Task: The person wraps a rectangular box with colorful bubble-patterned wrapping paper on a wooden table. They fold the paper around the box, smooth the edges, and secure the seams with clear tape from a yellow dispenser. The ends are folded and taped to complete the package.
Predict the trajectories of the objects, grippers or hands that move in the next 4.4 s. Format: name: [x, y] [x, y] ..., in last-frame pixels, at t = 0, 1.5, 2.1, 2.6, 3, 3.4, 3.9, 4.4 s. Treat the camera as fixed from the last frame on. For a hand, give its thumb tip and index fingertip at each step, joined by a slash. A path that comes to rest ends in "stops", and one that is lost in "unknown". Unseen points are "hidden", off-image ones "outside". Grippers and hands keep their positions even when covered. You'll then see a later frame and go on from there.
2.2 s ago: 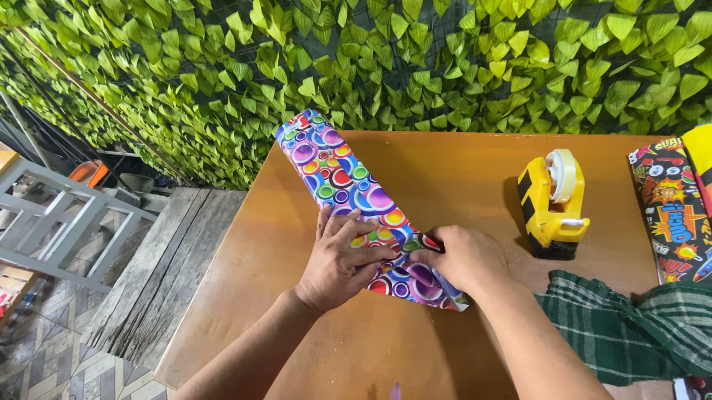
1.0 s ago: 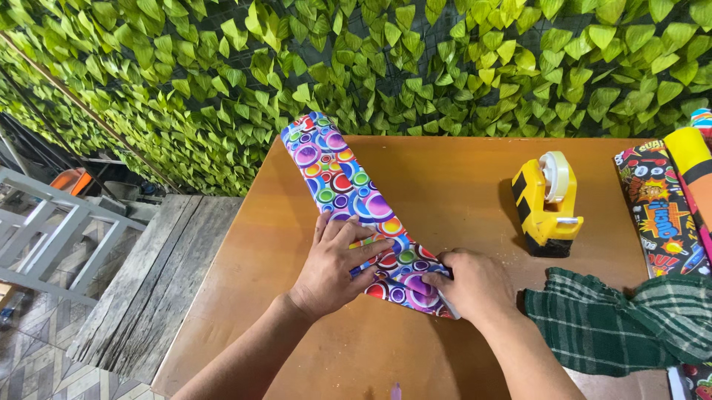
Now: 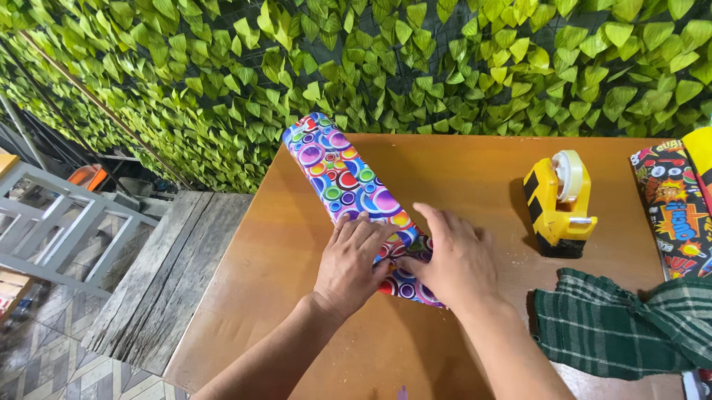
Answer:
box wrapped in colorful bubble-patterned paper: [357, 202] [358, 195] [359, 199] [357, 201] [334, 204] [335, 194] [381, 149] [404, 165]
left hand: [384, 262]/[393, 227] [383, 261]/[379, 229] [382, 260]/[379, 240] [382, 259]/[380, 232] [369, 255]/[395, 223] [361, 237]/[359, 200] [394, 198]/[356, 150] [390, 226]/[388, 172]
right hand: [405, 265]/[415, 208] [389, 254]/[388, 256] [415, 242]/[412, 237] [404, 260]/[422, 244] [398, 263]/[409, 253] [413, 258]/[435, 226] [392, 186]/[409, 150] [413, 210]/[420, 176]

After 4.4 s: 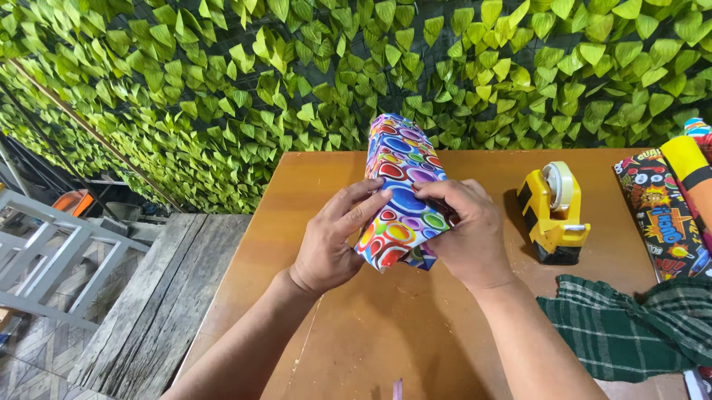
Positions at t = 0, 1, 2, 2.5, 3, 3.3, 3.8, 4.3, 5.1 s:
box wrapped in colorful bubble-patterned paper: [403, 183] [400, 213] [422, 199] [436, 196] [435, 196] [434, 198] [433, 199] [431, 198] [402, 203]
left hand: [390, 243]/[387, 191] [359, 261]/[363, 242] [379, 270]/[370, 250] [381, 288]/[369, 280] [382, 295]/[370, 275] [385, 288]/[375, 274] [383, 289]/[382, 247] [381, 297]/[373, 284] [413, 295]/[423, 276]
right hand: [412, 226]/[418, 193] [399, 239]/[409, 202] [408, 263]/[418, 235] [421, 288]/[412, 272] [415, 290]/[414, 269] [417, 291]/[414, 271] [413, 289]/[414, 270] [412, 288]/[413, 271] [423, 299]/[432, 254]

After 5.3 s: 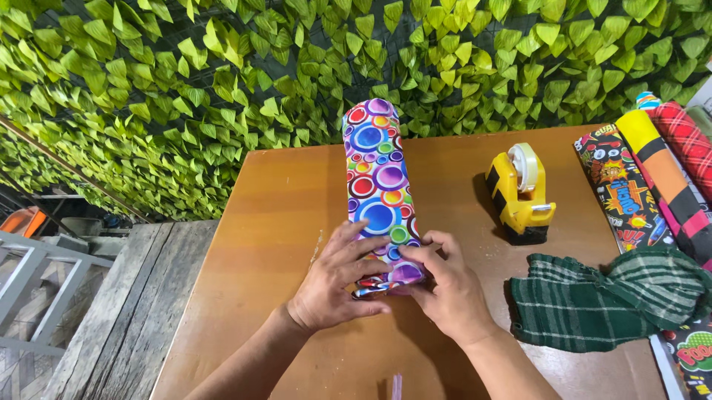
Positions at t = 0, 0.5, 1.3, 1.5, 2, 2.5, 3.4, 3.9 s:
left hand: [382, 300]/[388, 267] [370, 296]/[385, 271] [371, 290]/[380, 273] [372, 288]/[373, 280] [371, 291]/[379, 278] [373, 292]/[379, 278] [376, 296]/[385, 268] [371, 306]/[385, 267]
right hand: [404, 289]/[406, 250] [406, 293]/[401, 252] [385, 300]/[374, 273] [379, 295]/[370, 280] [394, 295]/[381, 284] [384, 302]/[373, 280] [382, 292]/[385, 282] [378, 292]/[381, 275]

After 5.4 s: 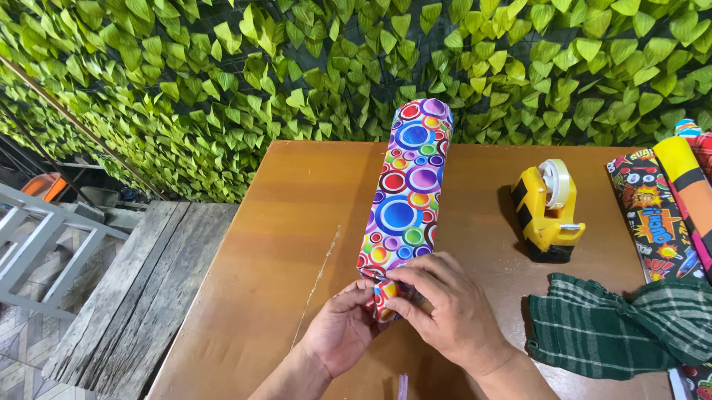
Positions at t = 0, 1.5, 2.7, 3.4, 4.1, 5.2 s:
box wrapped in colorful bubble-patterned paper: [408, 192] [419, 191] [436, 184] [445, 188] [450, 190] [471, 177]
left hand: [366, 287]/[372, 288] [377, 309]/[375, 294] [373, 275]/[376, 261] [384, 279]/[382, 266] [385, 280]/[376, 257] [431, 263]/[435, 245]
right hand: [390, 302]/[395, 272] [383, 312]/[383, 293] [376, 265]/[366, 251] [376, 264]/[384, 252] [391, 281]/[414, 276] [454, 284]/[485, 216]

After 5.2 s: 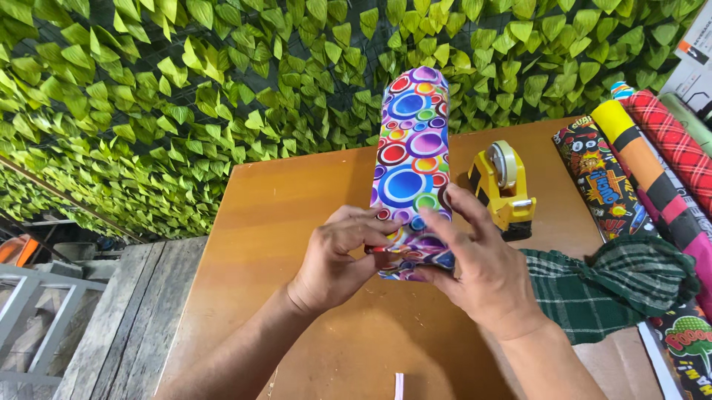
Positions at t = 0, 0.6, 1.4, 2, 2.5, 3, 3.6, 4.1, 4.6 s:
box wrapped in colorful bubble-patterned paper: [413, 172] [394, 191] [398, 187] stops
left hand: [392, 262]/[391, 245] [380, 290]/[382, 270] [375, 280]/[400, 270] [377, 279]/[411, 286] [380, 295]/[397, 265] [387, 280]/[390, 251] [385, 277]/[391, 245] stops
right hand: [418, 279]/[431, 207] [408, 283]/[400, 269] [424, 287]/[406, 272] [442, 301]/[423, 279] [415, 279]/[409, 244] [407, 282]/[408, 246] [402, 275]/[407, 244] stops

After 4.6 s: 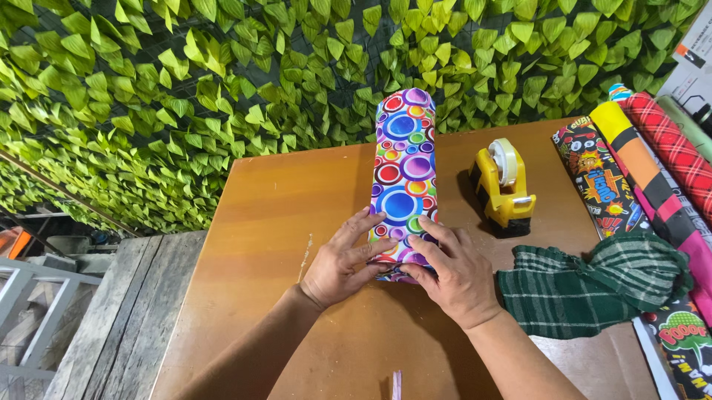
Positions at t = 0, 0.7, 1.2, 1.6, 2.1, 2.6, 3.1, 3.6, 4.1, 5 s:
box wrapped in colorful bubble-patterned paper: [404, 182] [405, 181] [404, 181] [400, 182] [396, 179] [370, 185] [376, 184] [378, 185] [381, 181] [418, 190]
left hand: [382, 274]/[393, 242] [394, 271]/[396, 236] [393, 265]/[396, 238] [390, 264]/[394, 237] [392, 260]/[395, 232] [379, 286]/[348, 229] [381, 284]/[372, 232] [383, 280]/[375, 230] [383, 283]/[377, 232] [434, 284]/[433, 238]
right hand: [403, 272]/[412, 239] [403, 270]/[412, 238] [407, 270]/[409, 237] [419, 265]/[421, 228] [421, 270]/[439, 248] [410, 264]/[406, 236] [389, 277]/[399, 238] [392, 281]/[394, 240] [396, 273]/[395, 240] [442, 276]/[465, 247]

